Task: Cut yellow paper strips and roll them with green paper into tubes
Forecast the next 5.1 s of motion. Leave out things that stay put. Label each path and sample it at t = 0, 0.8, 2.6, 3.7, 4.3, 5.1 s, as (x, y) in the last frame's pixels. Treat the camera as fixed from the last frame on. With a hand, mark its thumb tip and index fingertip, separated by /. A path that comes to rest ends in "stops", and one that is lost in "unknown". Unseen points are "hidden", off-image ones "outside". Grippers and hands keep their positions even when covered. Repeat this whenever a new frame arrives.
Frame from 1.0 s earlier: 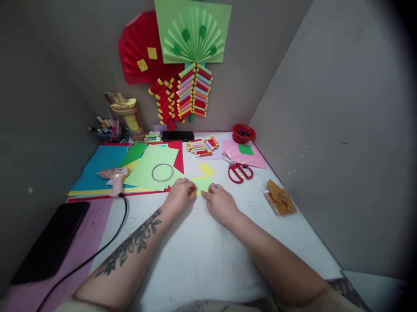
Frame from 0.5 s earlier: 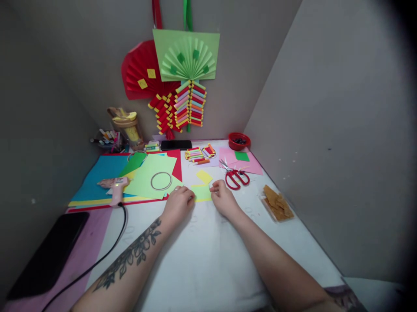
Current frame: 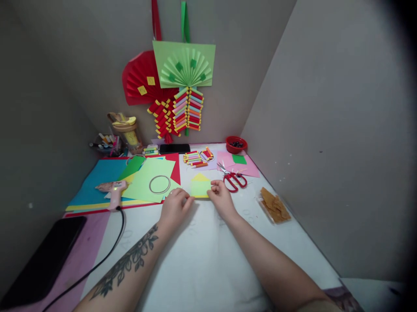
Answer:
small green paper with yellow edges: (201, 189) (202, 198) (198, 209) (198, 201) (189, 196) (181, 199)
left hand: (192, 198)/(190, 202) (194, 206)/(193, 215) (195, 214)/(190, 219) (194, 210)/(188, 217) (184, 206)/(178, 213) (189, 208)/(184, 216)
right hand: (209, 191)/(211, 185) (212, 202)/(214, 194) (208, 206)/(211, 196) (214, 196)/(218, 187) (212, 198)/(214, 191) (193, 200)/(200, 192)

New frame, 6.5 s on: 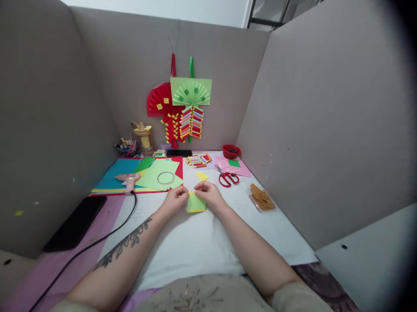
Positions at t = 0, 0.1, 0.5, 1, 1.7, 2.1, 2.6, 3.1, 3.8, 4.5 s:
small green paper with yellow edges: (195, 202) (195, 202) (190, 190) (194, 196) (190, 200) (191, 201) (191, 201) (189, 201) (191, 204) (193, 203)
left hand: (188, 195)/(188, 197) (189, 194)/(189, 196) (181, 185)/(181, 188) (183, 188)/(184, 190) (161, 187)/(165, 182) (166, 185)/(166, 185) (161, 182)/(162, 182) (184, 199)/(185, 201) (185, 198)/(185, 195) (185, 201)/(185, 200)
right hand: (195, 192)/(196, 189) (194, 193)/(195, 190) (201, 185)/(202, 182) (199, 190)/(199, 185) (197, 197)/(193, 191) (204, 184)/(204, 185) (204, 186)/(202, 186) (198, 199)/(189, 190) (198, 198)/(190, 189) (202, 192)/(196, 188)

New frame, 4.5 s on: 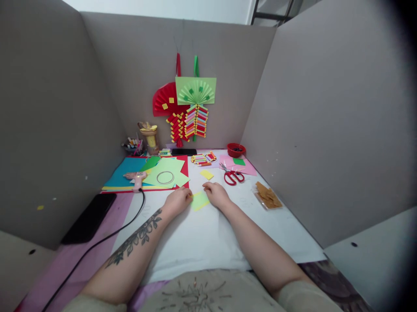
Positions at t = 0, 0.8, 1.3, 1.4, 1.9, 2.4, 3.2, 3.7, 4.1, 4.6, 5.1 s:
small green paper with yellow edges: (199, 200) (197, 186) (189, 183) (190, 181) (191, 190) (190, 190) (192, 181) stops
orange paper tube with yellow ends: (206, 165) (206, 165) (206, 165) (206, 165) (206, 165) (205, 166) (198, 186) (198, 186) (197, 188) (198, 185) hidden
left hand: (191, 198)/(191, 197) (190, 184)/(189, 182) (188, 189)/(187, 178) (187, 187)/(187, 177) (189, 191)/(191, 187) (187, 190)/(190, 187) (194, 190)/(194, 182) (196, 190)/(196, 185) (193, 187)/(195, 185) (197, 189)/(195, 184) (198, 189)/(195, 185)
right hand: (208, 190)/(202, 186) (206, 184)/(201, 184) (201, 190)/(196, 189) (203, 187)/(200, 186) (207, 166)/(205, 166) (208, 164)/(207, 163) (201, 187)/(201, 183) (200, 187)/(201, 183) (201, 190)/(198, 186) (204, 185)/(202, 183) (202, 185)/(201, 182)

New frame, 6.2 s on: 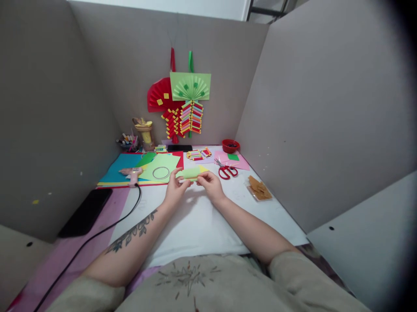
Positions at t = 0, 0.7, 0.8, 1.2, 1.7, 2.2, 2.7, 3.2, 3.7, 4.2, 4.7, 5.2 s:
small green paper with yellow edges: (189, 174) (190, 176) (190, 176) (192, 180) (194, 181) (194, 181) (193, 180) (193, 178) (192, 180) (193, 179) (190, 186) (195, 189)
left hand: (190, 180)/(183, 169) (190, 180)/(190, 179) (189, 179)/(189, 179) (193, 183)/(192, 180) (190, 182)/(190, 180) (193, 183)/(190, 182) (190, 181)/(190, 179) (191, 180)/(188, 179) (187, 182)/(188, 179) (193, 182)/(190, 179) (196, 189)/(196, 189) (196, 187)/(198, 191)

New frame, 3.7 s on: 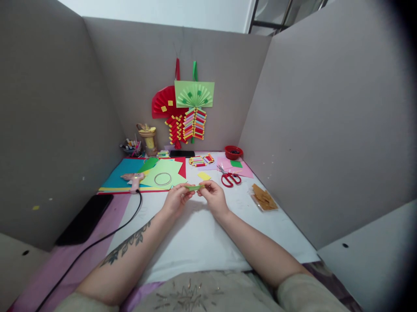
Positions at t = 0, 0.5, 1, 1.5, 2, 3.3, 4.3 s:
small green paper with yellow edges: (194, 188) (196, 187) (193, 194) (198, 198) (199, 197) (197, 198) (194, 198)
left hand: (190, 190)/(190, 187) (195, 190)/(192, 187) (199, 197)/(198, 198) (199, 195)/(200, 199) (199, 196)/(201, 199) (200, 194)/(200, 196) (196, 200)/(194, 206)
right hand: (200, 187)/(201, 185) (202, 185)/(203, 183) (199, 191)/(197, 188) (201, 189)/(203, 190) (203, 189)/(204, 189) (197, 189)/(197, 185) (209, 176)/(210, 175)

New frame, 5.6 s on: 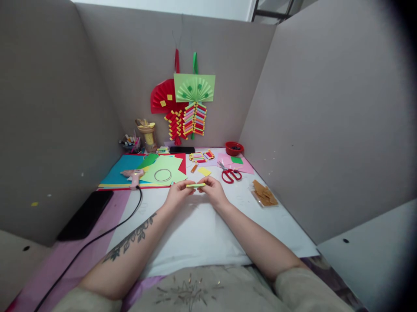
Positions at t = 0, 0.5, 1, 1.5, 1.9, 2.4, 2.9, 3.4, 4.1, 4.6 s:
small green paper with yellow edges: (195, 185) (196, 186) (192, 183) (194, 177) (194, 176) (195, 178) (194, 180) (196, 180) (195, 181) (188, 180)

